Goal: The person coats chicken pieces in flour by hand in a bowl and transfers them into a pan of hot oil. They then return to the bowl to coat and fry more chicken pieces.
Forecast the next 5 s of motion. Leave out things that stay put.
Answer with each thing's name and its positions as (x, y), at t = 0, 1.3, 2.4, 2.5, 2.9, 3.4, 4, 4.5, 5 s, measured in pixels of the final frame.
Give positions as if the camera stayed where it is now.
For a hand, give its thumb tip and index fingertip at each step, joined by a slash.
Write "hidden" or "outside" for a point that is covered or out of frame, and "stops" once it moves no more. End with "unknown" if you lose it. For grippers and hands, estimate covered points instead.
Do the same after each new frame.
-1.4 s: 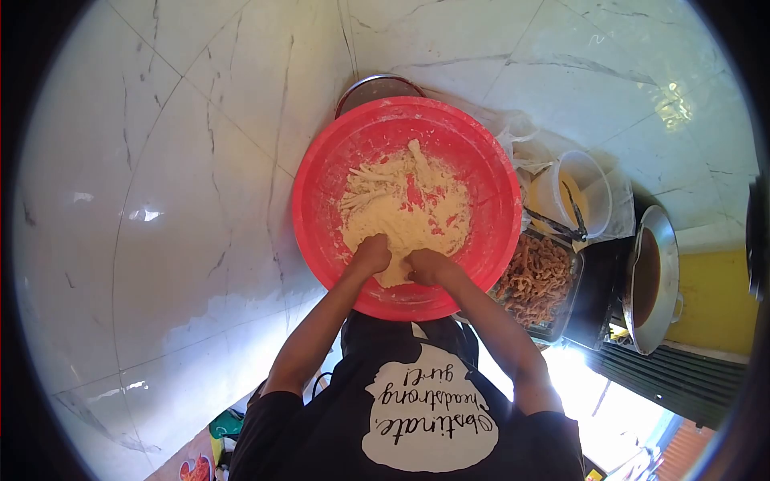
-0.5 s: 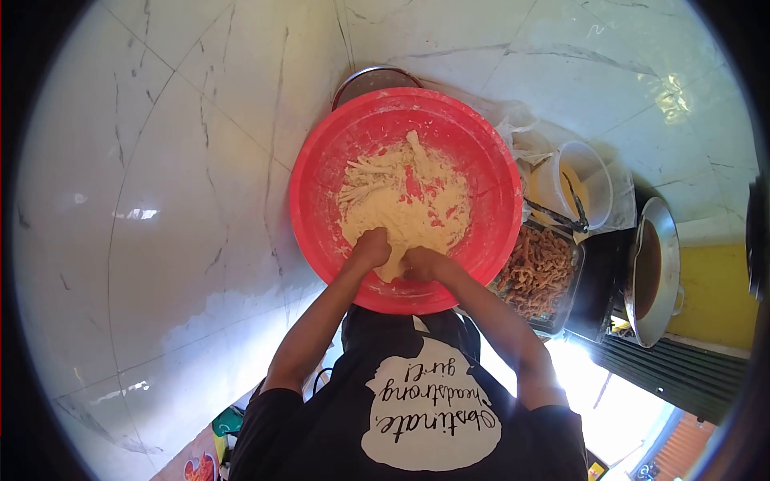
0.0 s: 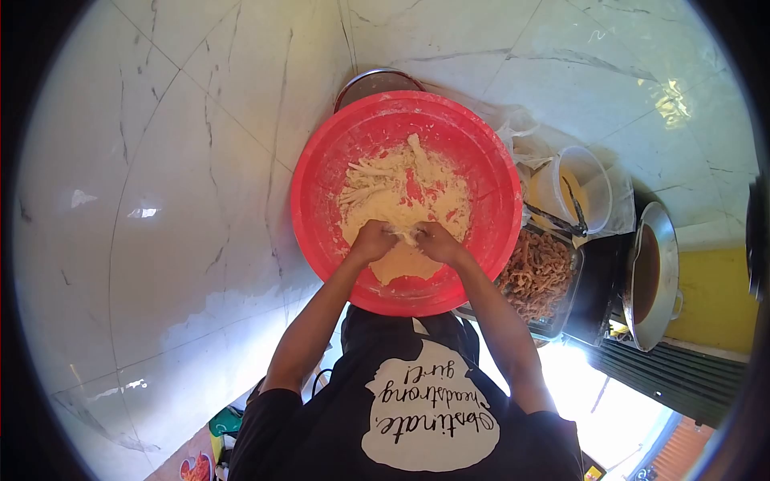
flour-coated chicken piece: (413, 234) (435, 214) (470, 223) (459, 227) (492, 274) (605, 325) (663, 275) hidden hidden
flour-coated chicken piece: (395, 231) (385, 219) (392, 224) (412, 228) (417, 242) (554, 247) (606, 289) (622, 297) (652, 314)
left hand: (398, 237)/(397, 238) (395, 218)/(389, 216) (409, 222)/(407, 217) (417, 230)/(416, 225) (421, 244)/(421, 238) (569, 254)/(563, 243) (616, 297)/(612, 285) (632, 304)/(629, 294) (654, 319)/(653, 311)
right hand: (413, 237)/(409, 239) (425, 209)/(424, 210) (458, 220)/(456, 216) (452, 224)/(452, 217) (497, 272)/(492, 264) (608, 328)/(609, 319) (665, 276)/(665, 271) (674, 288)/(673, 282) (656, 325)/(658, 314)

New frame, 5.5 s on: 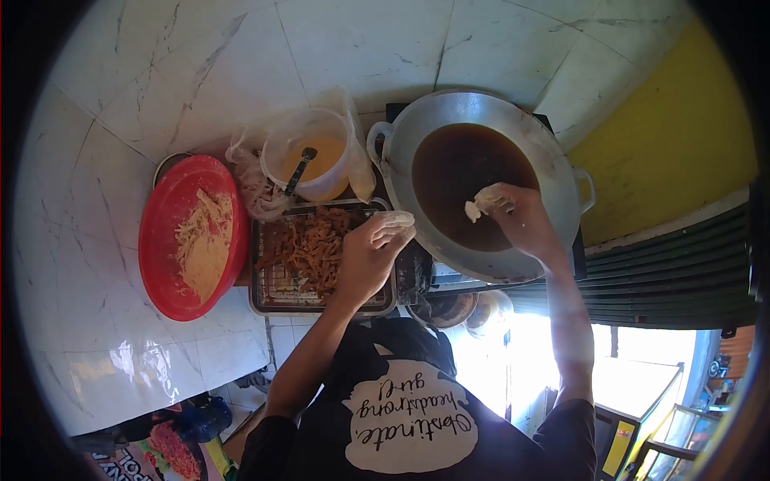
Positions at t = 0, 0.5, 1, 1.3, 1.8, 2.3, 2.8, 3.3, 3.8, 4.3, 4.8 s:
flour-coated chicken piece: (475, 208) (492, 166) hidden hidden hidden hidden hidden hidden hidden hidden hidden
flour-coated chicken strip: hidden hidden hidden hidden hidden hidden hidden hidden (197, 226) (193, 238) (189, 250)
left hand: (409, 232)/(409, 218) (284, 254)/(286, 250) (235, 262)/(242, 255) (189, 261)/(198, 255) (167, 286)/(168, 280) (170, 286)/(171, 278) (173, 271)/(174, 266) (183, 272)/(184, 267) (187, 263)/(185, 253) (190, 254)/(195, 254) (179, 251)/(183, 246)
right hand: (490, 204)/(484, 198) (511, 157)/(507, 149) (467, 151)/(458, 137) (257, 204)/(244, 194) (200, 271)/(204, 266) (194, 216)/(186, 209) (195, 209)/(195, 206) (206, 222)/(205, 219) (198, 230)/(199, 224) (199, 221)/(192, 210) (187, 253)/(191, 251)

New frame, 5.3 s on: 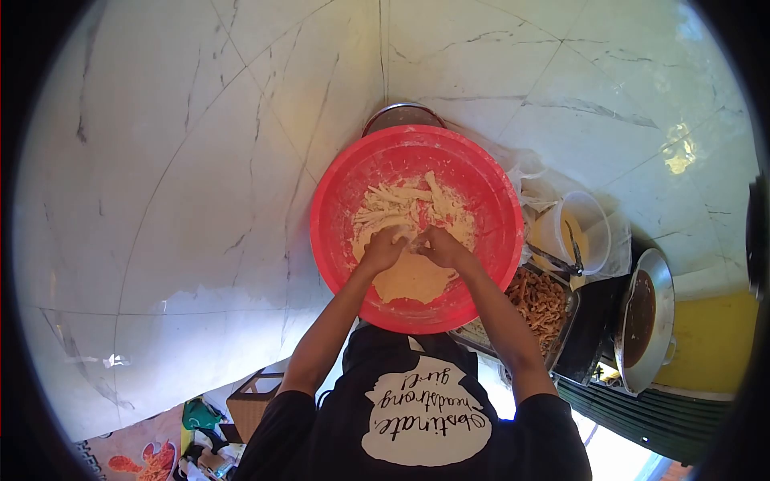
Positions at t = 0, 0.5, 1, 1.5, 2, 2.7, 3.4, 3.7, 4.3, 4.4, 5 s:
flour-coated chicken strip: (415, 243) (415, 253) (414, 263) (412, 287) (414, 290) (417, 276) (417, 288) (416, 279) (414, 289) (414, 288) (416, 281)
flour-coated chicken strip: (401, 233) (402, 253) (403, 272) (405, 289) (406, 291) (408, 278) (409, 290) (408, 281) (407, 291) (407, 290) (408, 280)
left hand: (403, 235)/(397, 225) (401, 253)/(393, 250) (399, 283)/(404, 266) (399, 296)/(401, 282) (405, 301)/(404, 288) (405, 292)/(402, 279) (402, 295)/(407, 285) (404, 291)/(408, 276) (404, 296)/(408, 287) (403, 296)/(407, 286) (406, 292)/(408, 277)
right hand: (418, 250)/(418, 245) (439, 250)/(441, 246) (417, 271)/(413, 259) (420, 296)/(415, 288) (421, 297)/(417, 289) (420, 283)/(416, 274) (423, 295)/(420, 286) (425, 289)/(422, 277) (419, 298)/(418, 288) stops

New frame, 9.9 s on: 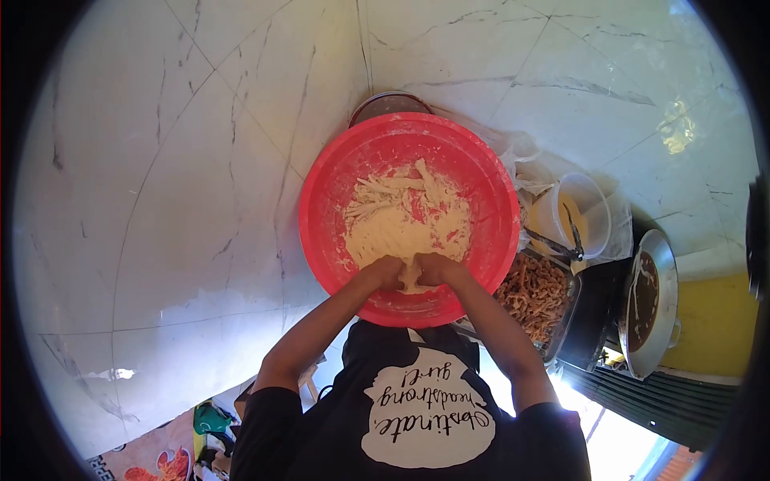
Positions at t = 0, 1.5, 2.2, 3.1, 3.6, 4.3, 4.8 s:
flour-coated chicken strip: (415, 272) (413, 275) (421, 248) (434, 231) (442, 222) (441, 229) (405, 238)
flour-coated chicken strip: (405, 275) (405, 279) (395, 245) (378, 229) (373, 222) (381, 213) (378, 223)
left hand: (400, 284)/(404, 271) (399, 288)/(404, 275) (399, 250)/(399, 241) (388, 233)/(386, 228) (389, 222)/(384, 217) (386, 214)/(379, 202) (386, 225)/(383, 213)
right hand: (418, 281)/(418, 268) (419, 286)/(417, 271) (421, 257)/(422, 246) (409, 258)/(411, 247) (433, 215)/(434, 216) (430, 228)/(435, 222) (405, 248)/(400, 246)

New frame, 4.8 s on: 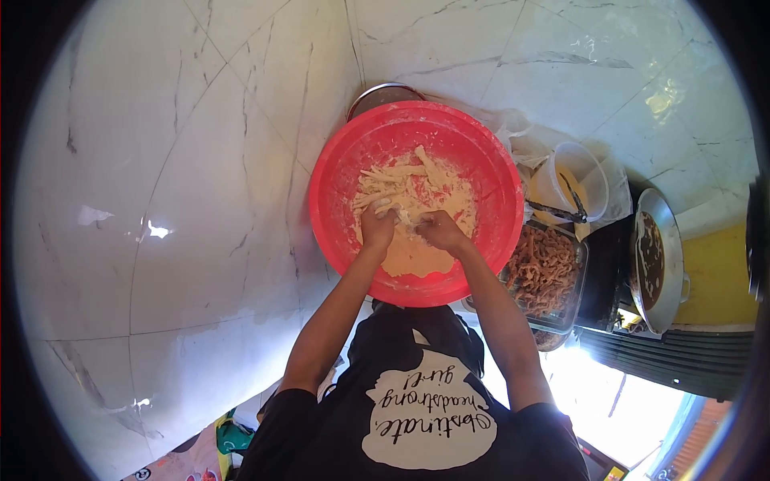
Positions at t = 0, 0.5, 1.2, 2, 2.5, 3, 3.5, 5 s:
flour-coated chicken strip: (415, 220) (447, 220) (459, 219) (674, 266) (659, 251) hidden hidden hidden
flour-coated chicken strip: (387, 208) (385, 216) (423, 215) hidden hidden (485, 233) (502, 242) (654, 249)
left hand: (395, 209)/(391, 199) (393, 213)/(379, 209) (431, 215)/(427, 211) (452, 251)/(453, 251) (465, 245)/(463, 242) (499, 233)/(493, 228) (496, 237)/(495, 228) (454, 256)/(438, 247)
right hand: (416, 229)/(411, 228) (440, 214)/(441, 212) (453, 219)/(452, 214) (676, 267)/(676, 260) (659, 252)/(658, 248) (628, 238)/(621, 231) (514, 233)/(499, 228) (662, 250)/(662, 244)

